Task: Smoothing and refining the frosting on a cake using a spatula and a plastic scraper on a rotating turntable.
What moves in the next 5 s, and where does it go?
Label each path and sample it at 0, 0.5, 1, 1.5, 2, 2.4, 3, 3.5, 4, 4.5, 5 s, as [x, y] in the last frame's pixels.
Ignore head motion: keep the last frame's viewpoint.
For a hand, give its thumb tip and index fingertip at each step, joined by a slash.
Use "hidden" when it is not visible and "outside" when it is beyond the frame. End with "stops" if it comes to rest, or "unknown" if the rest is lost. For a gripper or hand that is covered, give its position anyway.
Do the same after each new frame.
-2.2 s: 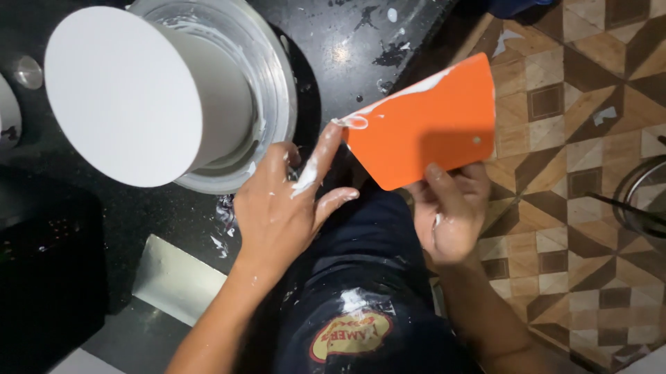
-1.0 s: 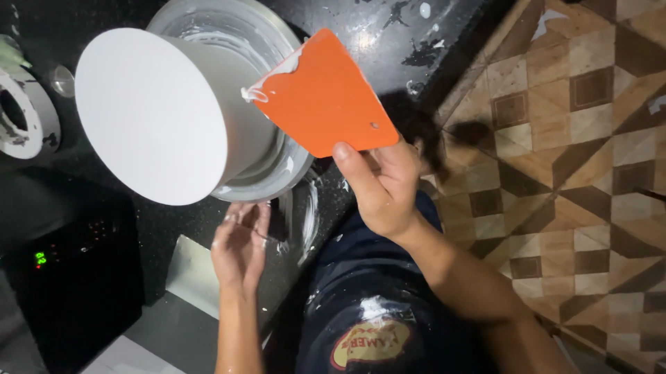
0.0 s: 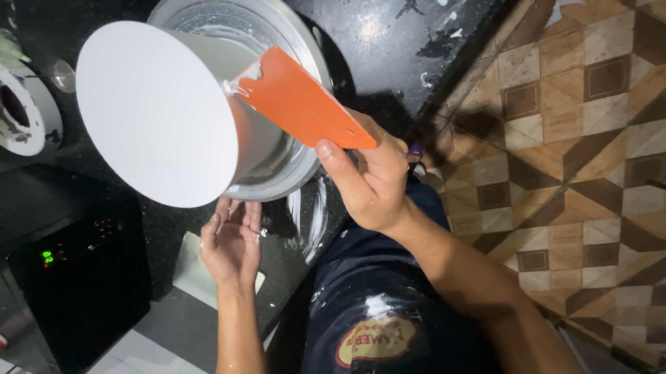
orange plastic scraper: [297, 101] [369, 134] [302, 125] [278, 120] [261, 123] [263, 124] [268, 132] [265, 136] [264, 140] stops
round metal turntable: [239, 99] [238, 99] [241, 105] [249, 110] [248, 113] [247, 114] [249, 119] stops
white frosted cake: [177, 112] [182, 111] [184, 111] [177, 118] [165, 120] [160, 121] [158, 125] stops
left hand: [213, 216]/[231, 194] [217, 218]/[231, 200] [208, 207]/[226, 193] [208, 197]/[220, 195] [190, 194]/[210, 190] [229, 202]/[249, 198] [241, 203]/[263, 198] [242, 203]/[263, 195] [246, 202]/[262, 198] [251, 210]/[276, 196] [245, 205]/[262, 198]
right hand: [328, 141]/[323, 108] [382, 166]/[380, 143] [327, 149]/[326, 125] [297, 140]/[293, 117] [296, 156]/[287, 128] [300, 164]/[290, 135] [300, 170]/[292, 142] [297, 173]/[290, 145] [298, 179]/[291, 149] stops

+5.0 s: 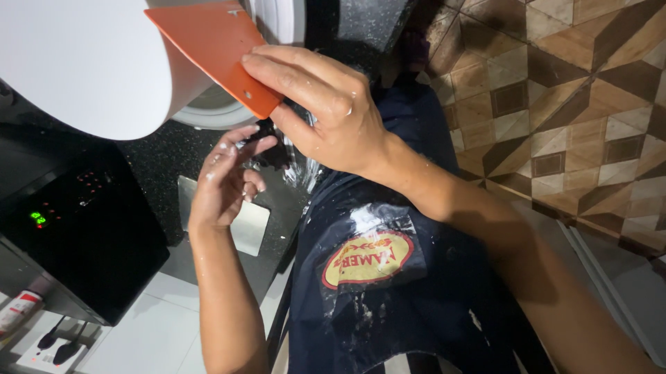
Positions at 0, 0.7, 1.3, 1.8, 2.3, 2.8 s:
left hand: [226, 140]/[247, 131] [198, 130]/[220, 117] [191, 135]/[206, 118] [203, 135]/[216, 125] [182, 131]/[203, 120] [185, 131]/[205, 123]

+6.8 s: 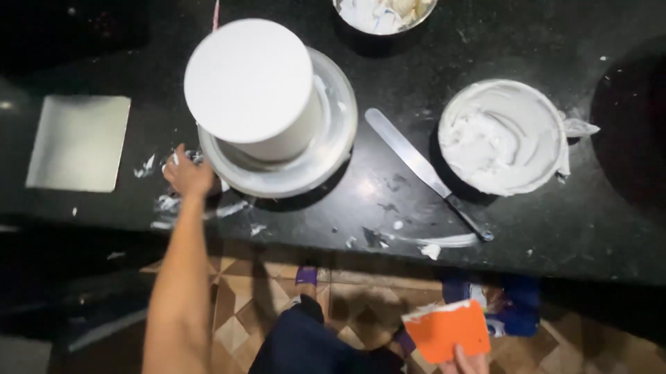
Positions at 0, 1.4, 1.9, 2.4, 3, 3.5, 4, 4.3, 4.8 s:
orange plastic scraper: [450, 330] [155, 103] [155, 103] [155, 103] [155, 103] [155, 103] [155, 103] hidden hidden
small dark plastic scraper: hidden hidden hidden outside [177, 207] [241, 222] [296, 236] [312, 155] [306, 141]
frosting-stained dark cloth: [175, 199] hidden [216, 196] [120, 191] [167, 205] stops
left hand: [207, 150]/[180, 140] [103, 204]/[91, 196] [190, 221]/[186, 212] [96, 194]/[99, 173] [189, 126]/[212, 132] [192, 109]/[207, 111] [204, 183]/[213, 184] [182, 130]/[198, 130] [187, 128]/[203, 136]
right hand: [454, 344]/[469, 319] outside outside outside [174, 220]/[197, 197] [150, 337]/[157, 323] [299, 250]/[307, 248] [311, 169]/[325, 167] [304, 153]/[315, 150]

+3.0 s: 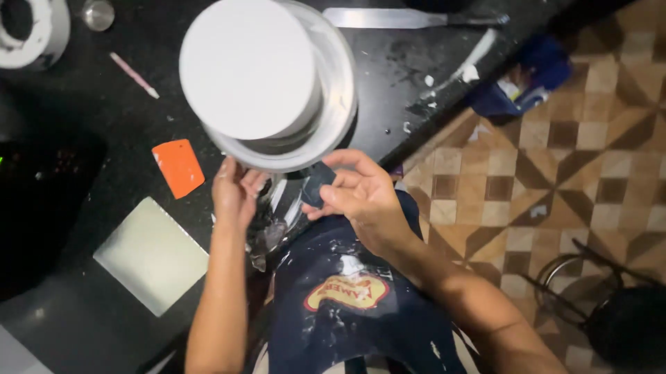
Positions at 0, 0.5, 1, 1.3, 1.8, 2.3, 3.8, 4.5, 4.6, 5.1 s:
round metal turntable: [273, 88] [272, 87] [290, 81] [284, 81] [290, 79] [289, 79] [292, 73] [290, 74] stops
white frosted cake: [252, 71] [250, 72] [271, 68] [261, 72] [264, 68] [265, 66] [274, 59] [271, 58] [254, 65] [262, 61]
small dark plastic scraper: [316, 185] [362, 157] [402, 133] [357, 65] [342, 60] [332, 69] [327, 79] stops
left hand: [229, 157]/[246, 149] [216, 145]/[226, 138] [283, 183]/[286, 180] [231, 163]/[236, 156] [232, 158]/[244, 156] [229, 159]/[242, 158] [247, 161]/[256, 165] [262, 184]/[264, 186] [240, 175]/[244, 180] [246, 171]/[249, 176]
right hand: [326, 193]/[321, 168] [381, 278]/[375, 268] [413, 140]/[418, 132] [363, 79]/[375, 63] [346, 73]/[355, 59] [335, 82]/[344, 69] [331, 93]/[338, 82] stops

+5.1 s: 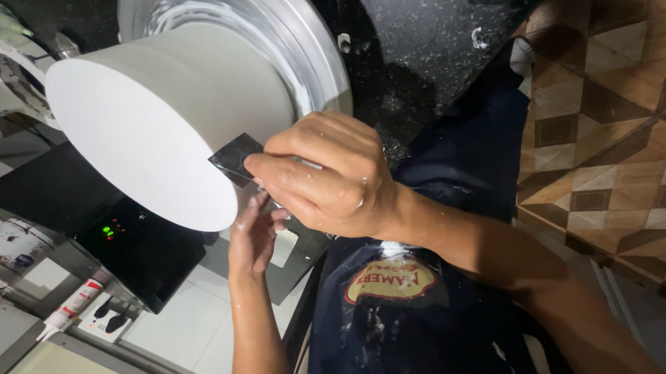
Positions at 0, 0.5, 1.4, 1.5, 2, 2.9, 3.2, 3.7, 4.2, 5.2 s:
round metal turntable: [235, 73] [234, 72] [233, 77] [234, 81] [233, 84] [235, 86] [239, 87] [193, 56] [209, 84] [200, 81]
white frosted cake: [166, 124] [164, 123] [169, 123] [172, 122] [175, 131] [172, 134] [175, 134] [113, 97] [138, 130] [119, 130]
small dark plastic scraper: [236, 160] [236, 160] [340, 206] [391, 192] [569, 44] [328, 27] [329, 31] [547, 40] outside hidden
left hand: [259, 202]/[273, 190] [257, 200]/[266, 189] [259, 189]/[265, 188] [266, 186]/[275, 182] [307, 177]/[321, 166] [285, 186]/[294, 177] [300, 188]/[307, 183] [283, 129]/[291, 115] [301, 87]/[307, 77] [310, 100]/[309, 89]
right hand: [262, 167]/[255, 159] [261, 168]/[254, 160] [356, 210]/[358, 205] [400, 200]/[407, 194] [570, 58]/[586, 36] [348, 32]/[346, 10] [350, 37]/[351, 17] [562, 55]/[581, 35] unknown

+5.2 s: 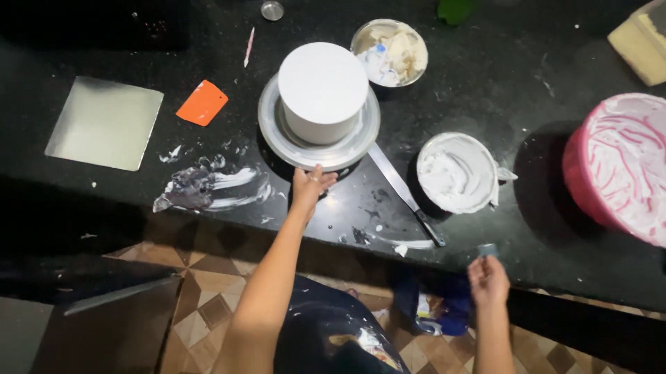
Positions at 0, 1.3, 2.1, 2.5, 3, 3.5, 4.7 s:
white frosted cake: [323, 91] [325, 112] stops
frosting-stained dark cloth: [187, 189] [175, 193] [257, 186] [373, 225] [182, 166] [333, 203] [226, 190]
left hand: [317, 166]/[316, 164] [126, 166]/[139, 170] [271, 174]/[257, 156] [367, 226]/[369, 198] [199, 161]/[179, 139] [362, 200]/[356, 173] [259, 189]/[236, 177]
right hand: [490, 257]/[486, 255] [261, 207]/[261, 200] [352, 267]/[354, 261] [377, 292]/[378, 286] [390, 313]/[392, 307] [416, 344]/[416, 338] [398, 269]/[415, 232]

